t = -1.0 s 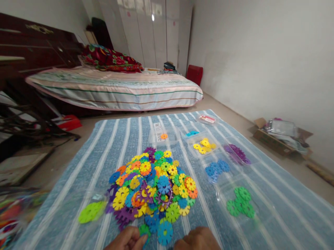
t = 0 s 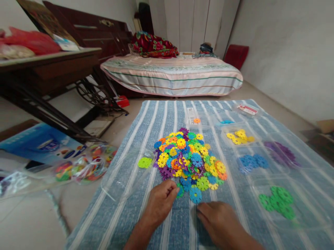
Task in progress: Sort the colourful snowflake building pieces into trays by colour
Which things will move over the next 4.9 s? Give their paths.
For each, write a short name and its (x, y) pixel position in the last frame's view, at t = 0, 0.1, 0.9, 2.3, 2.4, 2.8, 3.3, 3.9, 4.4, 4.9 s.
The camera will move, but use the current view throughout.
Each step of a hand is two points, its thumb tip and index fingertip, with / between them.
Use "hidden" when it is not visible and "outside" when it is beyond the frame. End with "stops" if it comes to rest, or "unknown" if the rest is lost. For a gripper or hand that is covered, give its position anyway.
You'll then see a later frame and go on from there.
light blue snowflake piece: (196, 195) (196, 195) (196, 195) (217, 130) (218, 127) (223, 121) stops
blue snowflake piece: hidden hidden hidden hidden hidden hidden hidden (195, 162) (198, 173) (229, 112)
left hand: (177, 189)/(175, 196) (177, 189)/(175, 196) (182, 194)/(178, 203) (181, 193)/(179, 201) stops
right hand: (202, 213)/(201, 217) (197, 208)/(194, 208) (211, 150)/(209, 154) (211, 155)/(213, 161) (222, 129)/(223, 131) (204, 161)/(204, 166) (196, 195)/(195, 196) (195, 167)/(197, 163) (203, 171)/(203, 180) (232, 108)/(233, 112)

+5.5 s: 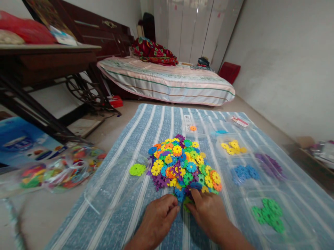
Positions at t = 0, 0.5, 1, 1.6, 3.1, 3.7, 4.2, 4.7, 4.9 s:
purple snowflake piece: hidden (196, 191) (276, 162) hidden hidden hidden hidden hidden hidden
green snowflake piece: hidden (188, 176) (188, 176) hidden (188, 177) (272, 205) (270, 204) hidden hidden
yellow snowflake piece: hidden hidden hidden hidden hidden (209, 180) (207, 178) (225, 169) (245, 148)
right hand: (192, 201)/(191, 196) (205, 194)/(206, 207) (279, 159)/(280, 159) (181, 180)/(179, 176) (191, 183)/(192, 183) (266, 210)/(267, 204) (210, 185)/(210, 187) (232, 171)/(230, 177) (244, 148)/(247, 146)

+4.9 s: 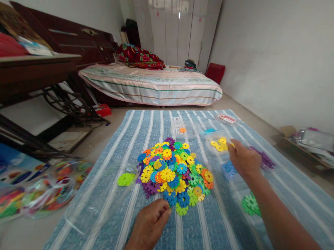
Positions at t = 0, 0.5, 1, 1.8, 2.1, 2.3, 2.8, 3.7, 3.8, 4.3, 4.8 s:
yellow snowflake piece: (231, 144) (223, 142) hidden hidden hidden hidden hidden hidden hidden hidden hidden
yellow snowflake piece: (209, 176) (207, 174) (215, 152) (218, 148) hidden hidden hidden hidden hidden hidden hidden
orange snowflake piece: (209, 184) (209, 184) (209, 184) (209, 185) hidden hidden hidden (188, 127) (191, 130) stops
orange snowflake piece: (204, 173) (204, 173) (204, 173) (204, 173) (204, 173) (205, 174) (206, 175) (186, 131) stops
left hand: (168, 210)/(167, 219) (169, 210)/(167, 219) (169, 209)/(167, 218) (169, 209)/(168, 218) (158, 201)/(159, 195) (155, 200)/(154, 191) (155, 198)/(153, 185) (154, 200)/(155, 188) (154, 200)/(156, 187) (154, 199)/(156, 186) (154, 196)/(156, 186)
right hand: (230, 145)/(233, 143) (209, 177)/(211, 180) (220, 157)/(221, 158) (210, 188)/(211, 187) (215, 183)/(212, 186) (212, 175)/(211, 179) (207, 176)/(208, 175) (191, 131)/(193, 127) (191, 147)/(192, 146) (196, 186)/(195, 177) (197, 185)/(192, 184)

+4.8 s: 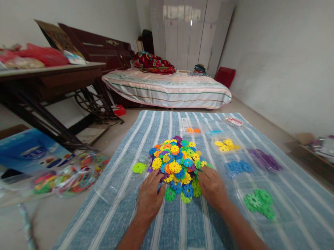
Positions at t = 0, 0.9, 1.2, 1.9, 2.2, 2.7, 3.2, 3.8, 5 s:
light blue snowflake piece: hidden hidden hidden hidden hidden hidden (207, 185) (207, 185) (207, 177)
right hand: (201, 177)/(196, 176) (204, 186)/(203, 186) (205, 188)/(201, 186) (210, 177)/(209, 178) (204, 186)/(205, 184) (203, 184)/(202, 186) (213, 179)/(209, 181) (212, 181)/(210, 186) (209, 173)/(213, 183)

